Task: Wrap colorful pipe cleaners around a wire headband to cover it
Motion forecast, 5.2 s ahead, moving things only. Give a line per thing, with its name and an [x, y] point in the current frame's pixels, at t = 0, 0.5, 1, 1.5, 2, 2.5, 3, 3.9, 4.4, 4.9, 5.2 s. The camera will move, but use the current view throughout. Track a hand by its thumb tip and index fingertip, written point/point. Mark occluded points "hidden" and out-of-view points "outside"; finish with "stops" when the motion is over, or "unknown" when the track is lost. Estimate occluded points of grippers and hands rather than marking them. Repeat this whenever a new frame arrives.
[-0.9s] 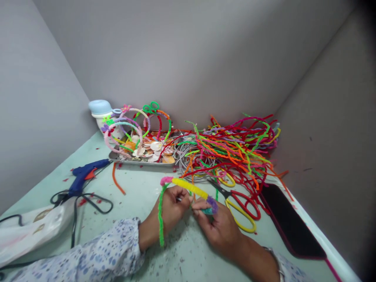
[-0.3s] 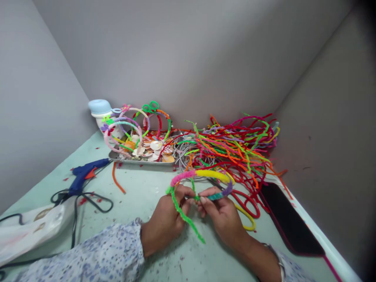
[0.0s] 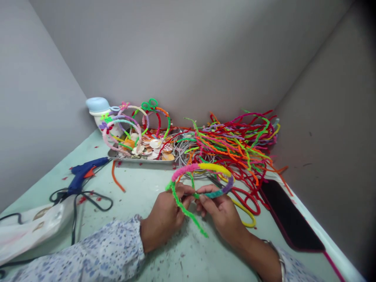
multicolored pipe-cleaner-wrapped headband: [203, 167] [204, 182] [205, 185] [201, 186] [199, 183] [197, 187] [195, 195] [192, 212] [189, 216] [192, 220] [236, 157]
green pipe cleaner: [193, 182] [186, 174] [185, 173] [185, 165] [187, 163] [187, 164] [187, 175] [186, 170] [185, 173] [186, 172] [205, 185]
left hand: [190, 198]/[195, 194] [190, 199]/[195, 194] [190, 199]/[198, 193] [190, 197]/[196, 193] [189, 199]/[198, 192] [189, 198]/[198, 193] [189, 195]/[195, 196] [192, 195]/[195, 199] [192, 195]/[191, 203] [191, 197]/[195, 197] [190, 204]/[205, 193]
right hand: [200, 196]/[197, 195] [200, 195]/[197, 202] [200, 193]/[197, 205] [200, 194]/[197, 203] [199, 193]/[197, 203] [199, 194]/[199, 206] [202, 197]/[198, 202] [200, 196]/[198, 199] [199, 198]/[197, 199] [199, 196]/[197, 198] [211, 181]/[211, 191]

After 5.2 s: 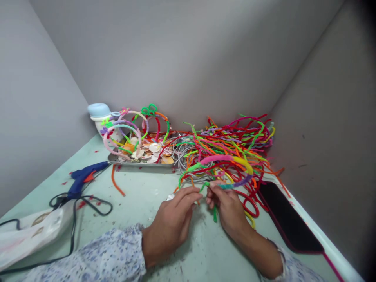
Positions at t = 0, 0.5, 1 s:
multicolored pipe-cleaner-wrapped headband: [233, 159] [249, 152] [259, 157]
green pipe cleaner: [203, 187] [198, 193] [199, 187]
left hand: [189, 206]/[204, 195] [190, 224]/[211, 222] [184, 194]/[186, 193]
right hand: [209, 183]/[210, 193] [217, 181]/[220, 186] [221, 175]/[223, 180]

